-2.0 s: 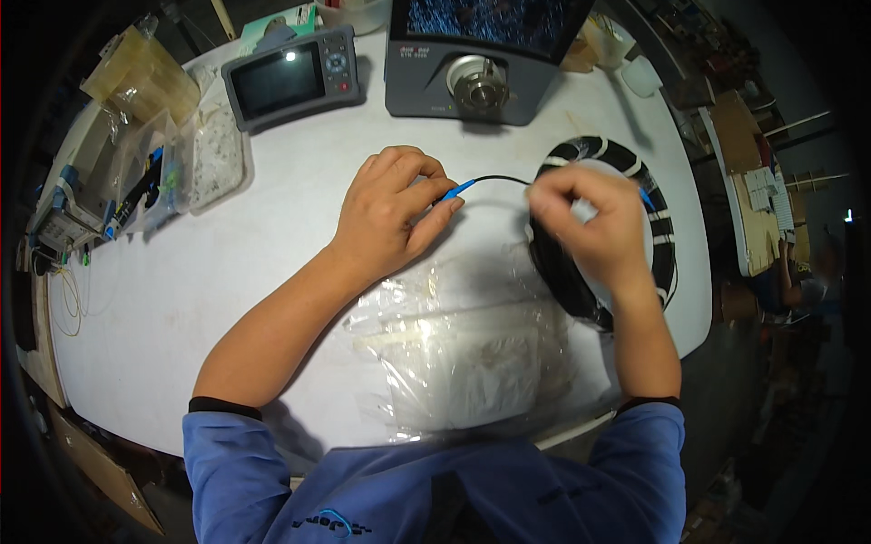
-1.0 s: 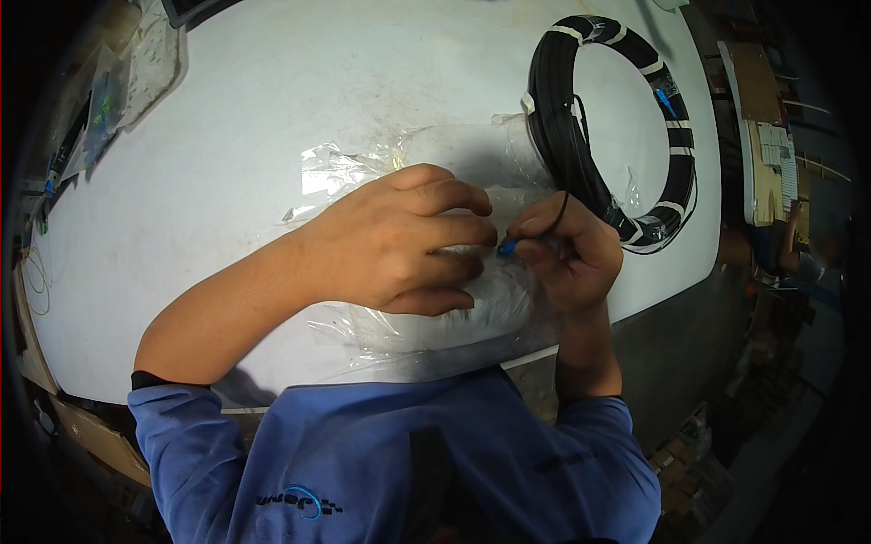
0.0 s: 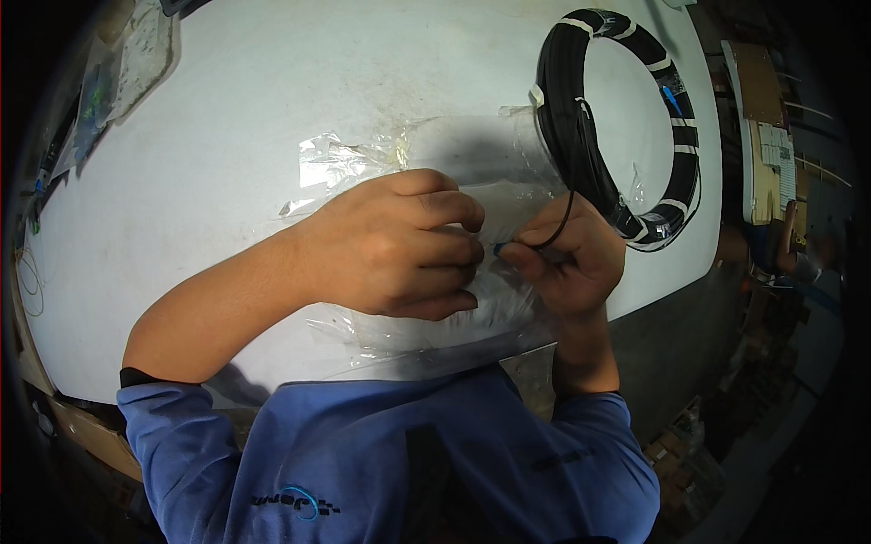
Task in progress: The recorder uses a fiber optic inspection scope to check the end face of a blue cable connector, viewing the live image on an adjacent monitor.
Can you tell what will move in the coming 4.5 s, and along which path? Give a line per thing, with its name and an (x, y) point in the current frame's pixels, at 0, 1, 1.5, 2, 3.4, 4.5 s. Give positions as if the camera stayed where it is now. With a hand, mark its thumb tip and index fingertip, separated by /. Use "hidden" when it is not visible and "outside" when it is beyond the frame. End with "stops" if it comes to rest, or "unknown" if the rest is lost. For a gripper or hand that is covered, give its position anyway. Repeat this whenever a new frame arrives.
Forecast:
black fiber cable with blue connector: (499, 250) (527, 236) (516, 243) (523, 241) (526, 243) (514, 242)
left hand: (457, 295)/(452, 276) (464, 288)/(472, 264) (465, 299)/(481, 269) (463, 290)/(474, 268) stops
right hand: (496, 249)/(533, 243) (518, 228)/(552, 228) (515, 230)/(548, 230) (515, 231)/(550, 231) (518, 236)/(551, 239) (502, 251)/(541, 246)

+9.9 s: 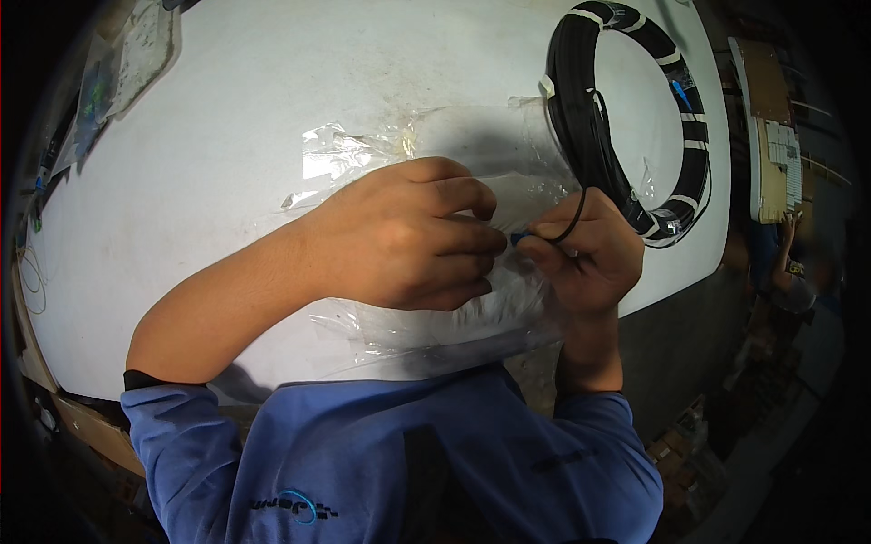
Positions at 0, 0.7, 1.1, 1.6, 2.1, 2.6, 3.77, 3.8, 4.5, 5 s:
black fiber cable with blue connector: (517, 239) (529, 231) (522, 235) (519, 235) (519, 233) (520, 224) (533, 227) (540, 224) outside outside
left hand: (474, 278)/(484, 261) (476, 276)/(476, 262) (476, 278)/(477, 264) (476, 278)/(478, 261) (475, 278)/(477, 263) (473, 273)/(480, 259) (471, 256)/(480, 243) (468, 245)/(477, 233) outside outside
right hand: (511, 246)/(545, 234) (517, 239)/(552, 229) (519, 236)/(552, 230) (518, 235)/(550, 228) (523, 230)/(551, 224) (516, 225)/(547, 221) (530, 204)/(550, 200) (537, 192)/(553, 188) (479, 23)/(446, 30) (498, 41)/(537, 42)

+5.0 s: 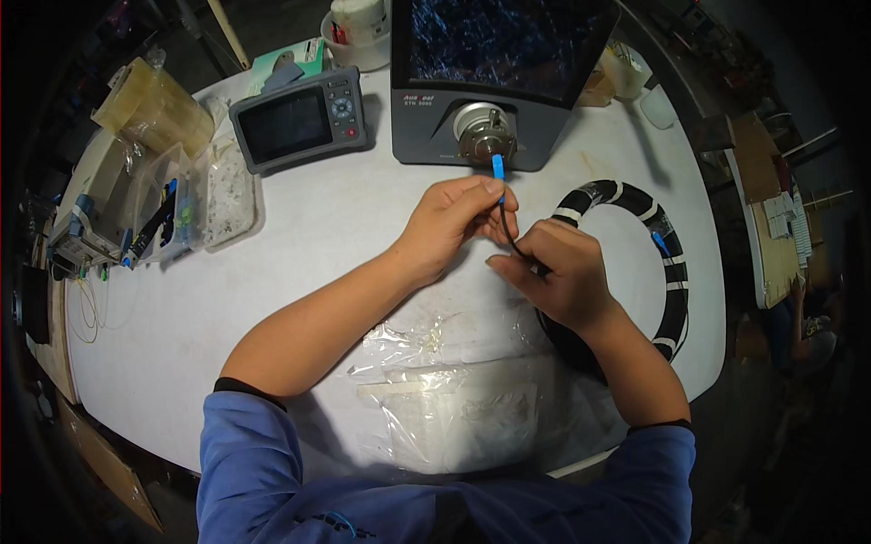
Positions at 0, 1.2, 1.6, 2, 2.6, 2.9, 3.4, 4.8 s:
black fiber cable with blue connector: (498, 171) (495, 161) (489, 155) (488, 155) (490, 158) (492, 164) stops
left hand: (492, 176)/(511, 204) (495, 154)/(510, 183) (488, 156)/(498, 185) (429, 119)/(496, 163) (448, 109)/(510, 146) (448, 111)/(509, 146) (450, 113)/(509, 148) (448, 112)/(511, 157)
right hand: (496, 260)/(524, 255) (521, 230)/(527, 224) (503, 189)/(497, 168) (501, 185)/(495, 168) (496, 184)/(490, 162) (476, 169)/(503, 111) (486, 179)/(495, 163) (488, 118)/(488, 112)

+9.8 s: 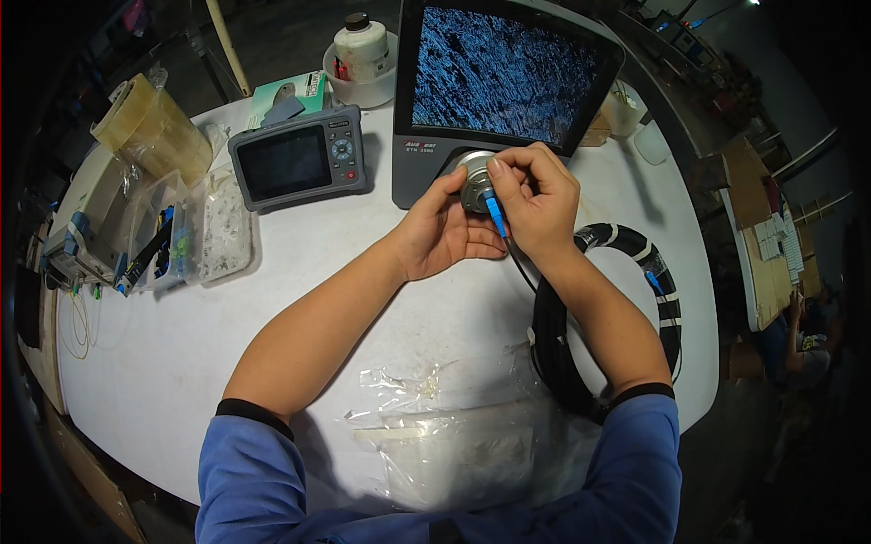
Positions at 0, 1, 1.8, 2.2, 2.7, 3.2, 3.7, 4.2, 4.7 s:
right hand: (489, 163)/(496, 163) (488, 163)/(493, 163) (488, 163)/(494, 165) (488, 162)/(494, 165) (520, 189)/(523, 186) (521, 192)/(520, 200) stops

